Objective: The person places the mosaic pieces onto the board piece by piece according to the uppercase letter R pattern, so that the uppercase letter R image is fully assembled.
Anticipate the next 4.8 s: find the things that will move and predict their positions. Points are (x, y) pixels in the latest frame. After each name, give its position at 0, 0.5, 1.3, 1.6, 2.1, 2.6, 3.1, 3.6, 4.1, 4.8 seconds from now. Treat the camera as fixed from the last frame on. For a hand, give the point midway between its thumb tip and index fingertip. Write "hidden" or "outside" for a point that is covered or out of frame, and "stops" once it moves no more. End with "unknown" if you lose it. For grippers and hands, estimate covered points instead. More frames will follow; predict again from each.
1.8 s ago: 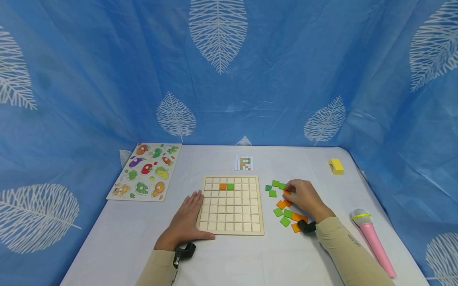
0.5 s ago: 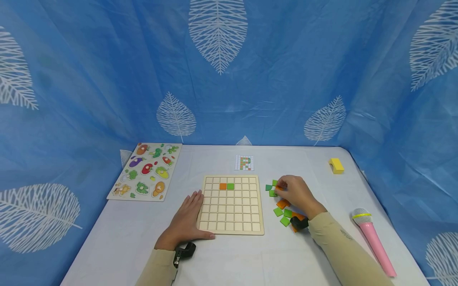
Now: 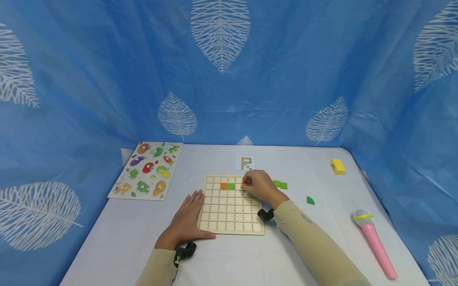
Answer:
right hand: (244, 186) (237, 188) (237, 187) (238, 187) (240, 186) (242, 187) (265, 184) (303, 185) (314, 185) (312, 185)

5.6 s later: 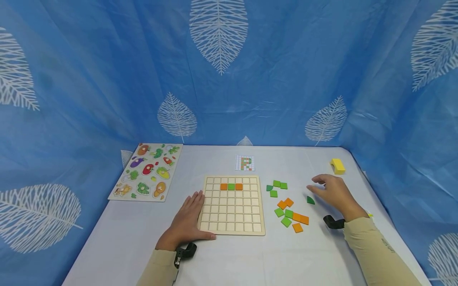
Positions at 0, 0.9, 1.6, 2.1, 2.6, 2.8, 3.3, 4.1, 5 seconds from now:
right hand: (312, 185) (311, 187) (310, 189) (310, 191) (309, 192) (309, 194) (308, 195) (308, 197) (309, 200)

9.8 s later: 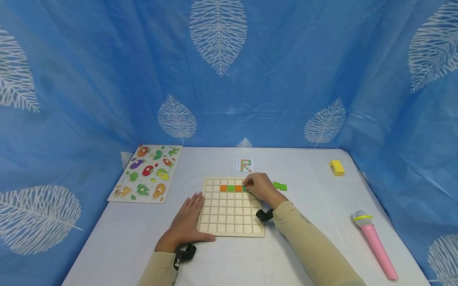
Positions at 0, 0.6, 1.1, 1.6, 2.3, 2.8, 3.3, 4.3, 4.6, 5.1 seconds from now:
right hand: (246, 188) (249, 188) (260, 183) (279, 181) (286, 185) stops

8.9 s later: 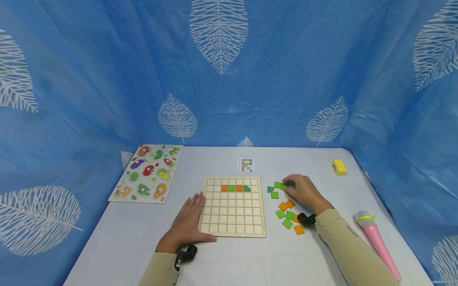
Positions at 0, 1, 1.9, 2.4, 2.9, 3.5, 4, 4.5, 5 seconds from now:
light green square tile: (284, 187) (229, 195) (224, 195) stops
right hand: (285, 187) (229, 195) (223, 197) (223, 197) (223, 196) (223, 196) (225, 195) (227, 194) (241, 188)

